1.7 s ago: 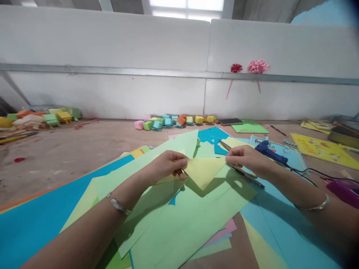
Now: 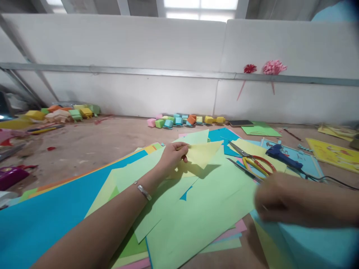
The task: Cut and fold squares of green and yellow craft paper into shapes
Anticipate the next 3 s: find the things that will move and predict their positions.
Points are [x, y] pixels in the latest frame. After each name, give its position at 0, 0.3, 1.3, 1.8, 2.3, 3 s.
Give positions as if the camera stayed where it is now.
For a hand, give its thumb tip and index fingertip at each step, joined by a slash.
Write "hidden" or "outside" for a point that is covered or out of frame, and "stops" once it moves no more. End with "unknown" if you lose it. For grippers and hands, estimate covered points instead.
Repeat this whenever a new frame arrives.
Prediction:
folded yellow paper square: [203, 154] [202, 161] [206, 159] [213, 156] [206, 153] [207, 154]
left hand: [190, 148]/[191, 148] [195, 153]/[197, 152] [200, 154]/[199, 155] [189, 144]/[190, 145] [203, 162]/[202, 156] [200, 157]/[198, 153]

